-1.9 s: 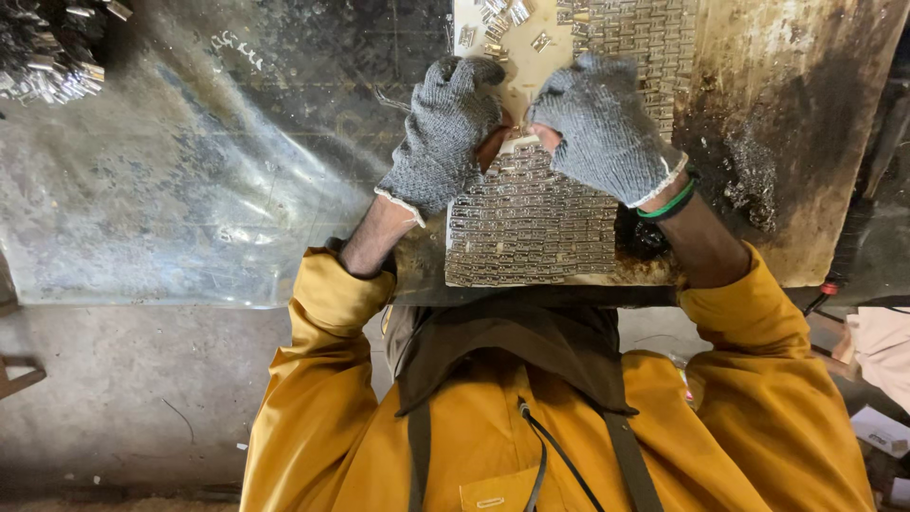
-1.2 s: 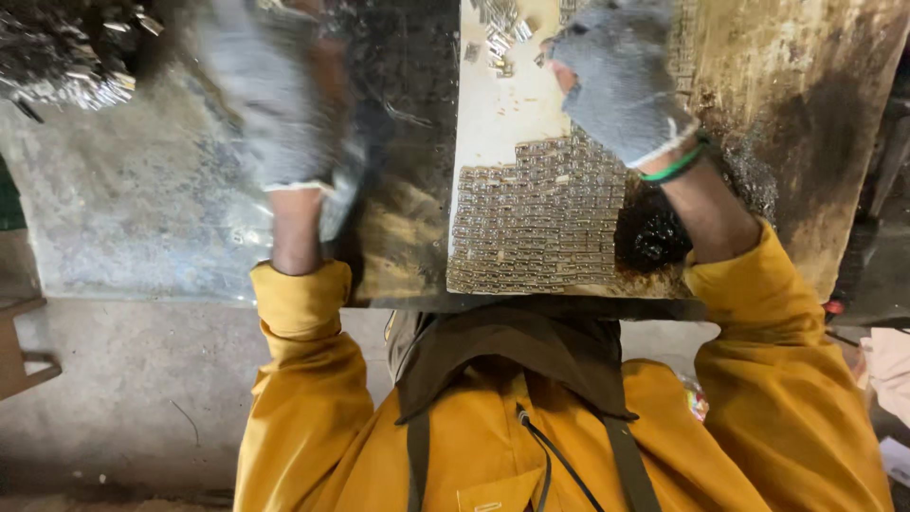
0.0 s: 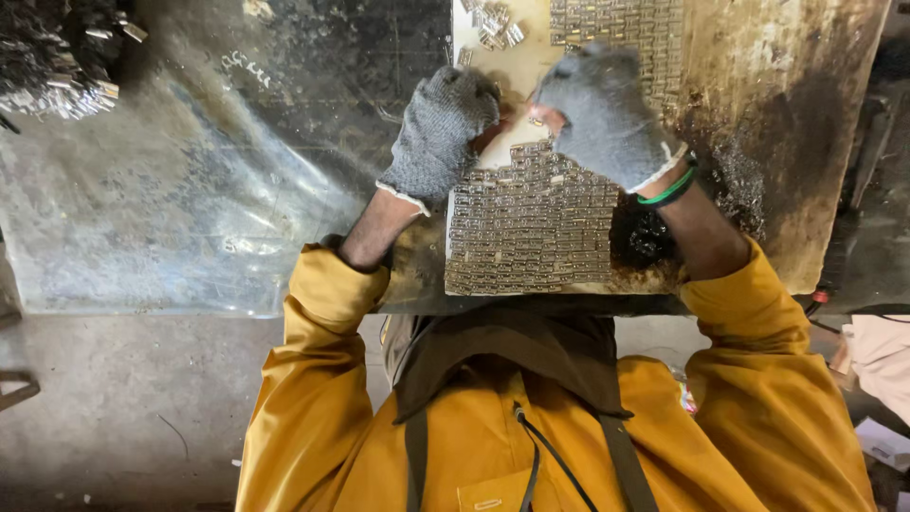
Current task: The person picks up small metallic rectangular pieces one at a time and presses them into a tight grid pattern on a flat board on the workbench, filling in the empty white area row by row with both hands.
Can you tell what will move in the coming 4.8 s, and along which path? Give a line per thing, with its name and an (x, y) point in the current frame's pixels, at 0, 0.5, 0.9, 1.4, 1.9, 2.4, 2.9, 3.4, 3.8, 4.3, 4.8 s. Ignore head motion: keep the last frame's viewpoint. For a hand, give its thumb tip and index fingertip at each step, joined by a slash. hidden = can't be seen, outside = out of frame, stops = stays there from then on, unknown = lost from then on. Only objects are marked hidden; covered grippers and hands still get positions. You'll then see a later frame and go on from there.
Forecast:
small rectangular metal piece: hidden hidden hidden (539, 48) (539, 48) (539, 48) (534, 43) (543, 85) (551, 115) hidden hidden
left hand: (496, 122)/(492, 108) (518, 118)/(502, 94) (489, 97)/(471, 80) (490, 115)/(486, 105) (492, 120)/(486, 102) (480, 110)/(464, 92) (485, 100)/(467, 87) (516, 101)/(504, 96) (529, 96)/(513, 103) (482, 68)/(480, 34) (493, 90)/(487, 85)
right hand: (540, 108)/(543, 114) (546, 122)/(558, 110) (516, 42)/(530, 43) (542, 88)/(547, 82) (540, 108)/(541, 105) (512, 118)/(525, 111) (536, 51)/(548, 60) (550, 90)/(565, 87) (560, 107)/(572, 97) (542, 78)/(537, 79) (540, 111)/(546, 109)

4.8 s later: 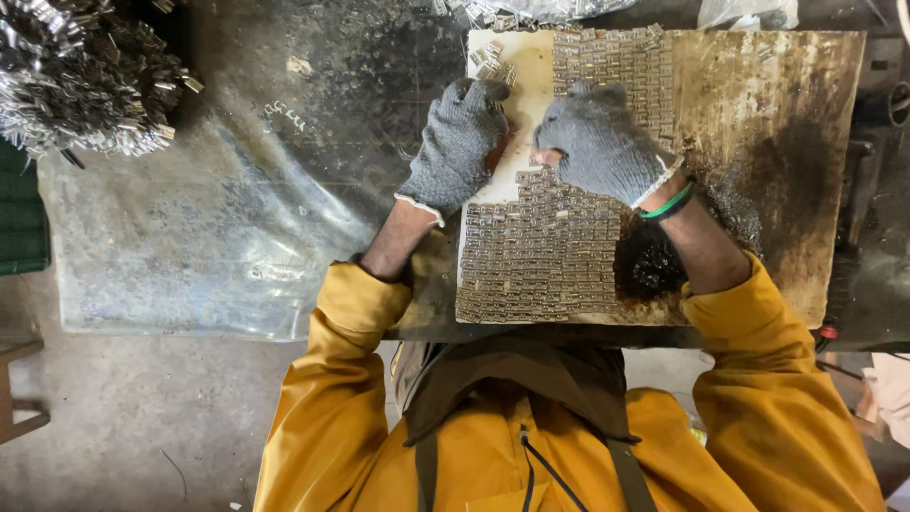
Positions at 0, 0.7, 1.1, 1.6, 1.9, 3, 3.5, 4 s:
left hand: (503, 137)/(498, 133) (493, 146)/(489, 127) (498, 146)/(488, 131) (504, 156)/(499, 139) (509, 157)/(505, 146) (498, 136)/(491, 128) (514, 134)/(500, 128) (508, 138)/(493, 135)
right hand: (547, 157)/(553, 155) (530, 128)/(535, 122) (533, 131)/(541, 126) (549, 157)/(552, 148) (538, 137)/(549, 138) (552, 113)/(548, 102) (541, 139)/(555, 135) (544, 144)/(554, 140)

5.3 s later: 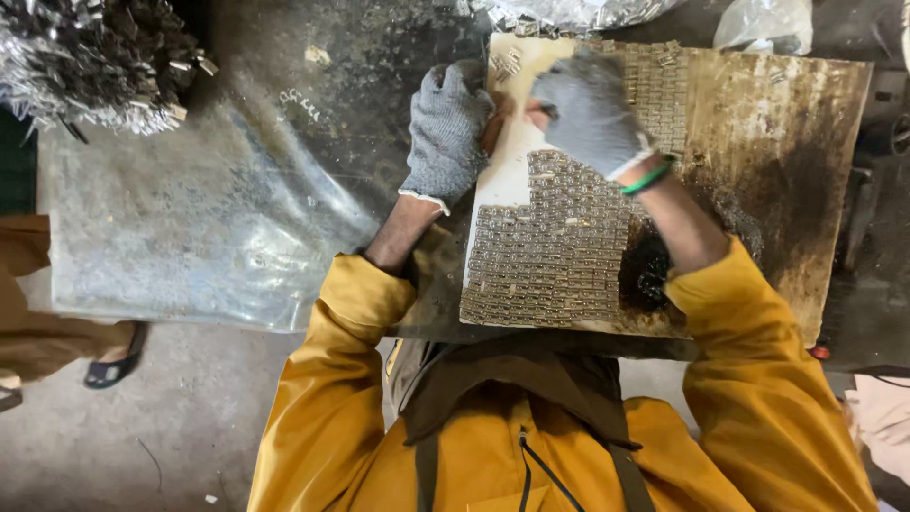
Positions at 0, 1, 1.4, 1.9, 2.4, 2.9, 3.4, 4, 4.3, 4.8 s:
left hand: (496, 112)/(477, 115) (545, 146)/(520, 131) (476, 123)/(468, 105) (496, 130)/(491, 117) (513, 123)/(500, 101) (535, 133)/(532, 116) (483, 85)/(470, 69) (488, 114)/(482, 100) (501, 118)/(485, 91) (519, 110)/(502, 87)
right hand: (532, 118)/(542, 117) (560, 136)/(569, 136) (513, 75)/(516, 74) (550, 122)/(553, 125) (565, 120)/(573, 113) (567, 130)/(578, 126) (511, 56)/(519, 59) (529, 90)/(537, 94) (579, 106)/(579, 105) (568, 120)/(584, 121)

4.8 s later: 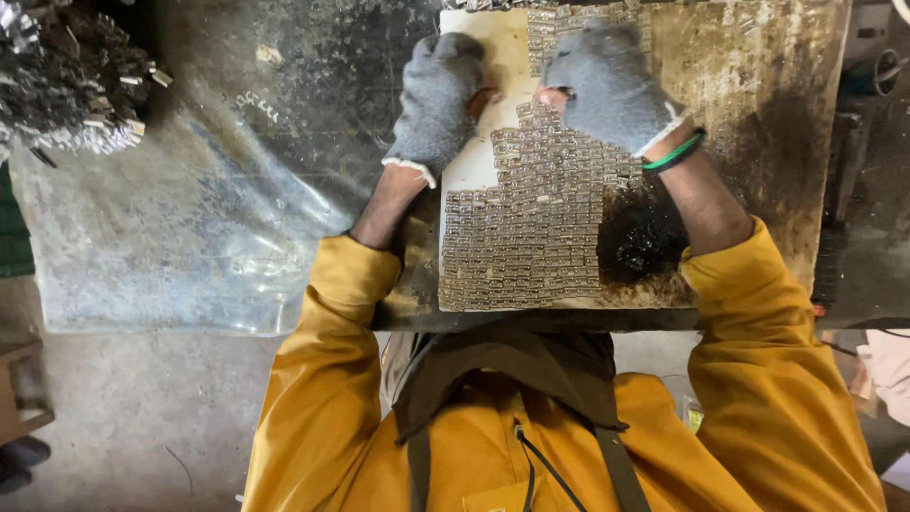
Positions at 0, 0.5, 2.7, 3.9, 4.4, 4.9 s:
left hand: (493, 90)/(472, 68) (433, 48)/(427, 30) outside outside outside outside
right hand: (544, 96)/(561, 94) (513, 56)/(519, 49) (560, 15)/(563, 14) outside unknown

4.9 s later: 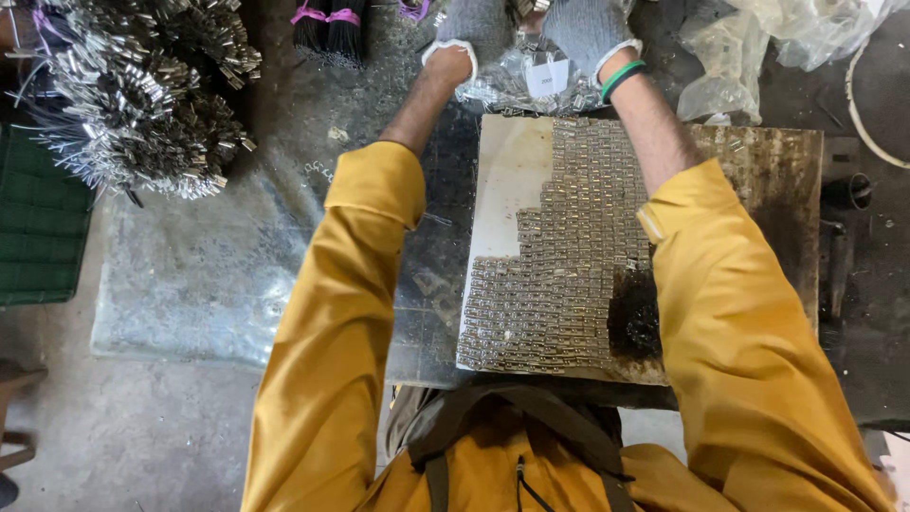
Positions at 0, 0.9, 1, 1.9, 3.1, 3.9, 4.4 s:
clear plastic bag of metal pieces: (537, 68) (546, 98) stops
handful of small metal pieces: (526, 14) (501, 134) (505, 143) (509, 126) stops
left hand: (479, 45)/(491, 16) (492, 142)/(500, 105) (492, 149)/(489, 126) outside outside/(546, 476) (494, 186)/(496, 179) (502, 205)/(502, 190)
right hand: (517, 25)/(541, 10) (513, 87)/(500, 79) (490, 86)/(482, 81) (638, 242)/(644, 236) (577, 300)/(573, 280) (538, 166)/(548, 168) (540, 203)/(546, 200)

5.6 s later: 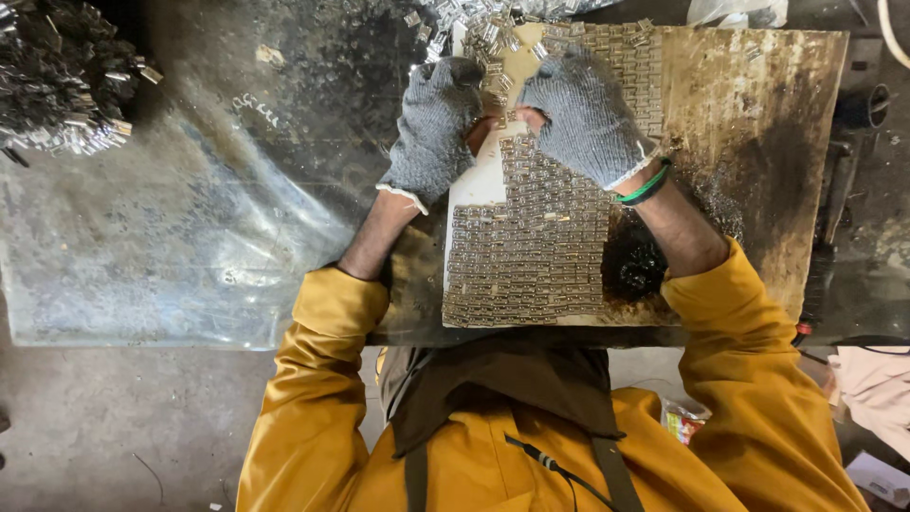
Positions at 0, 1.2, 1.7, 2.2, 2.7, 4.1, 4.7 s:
left hand: (486, 121)/(484, 103) (465, 94)/(466, 73) (480, 103)/(471, 88) (484, 90)/(483, 64) (476, 96)/(473, 72) (497, 96)/(485, 70) (469, 93)/(482, 59)
right hand: (520, 119)/(529, 114) (517, 93)/(533, 87) (516, 103)/(530, 94) (528, 81)/(538, 77) (522, 97)/(534, 88) (519, 93)/(530, 94) (503, 91)/(514, 84)

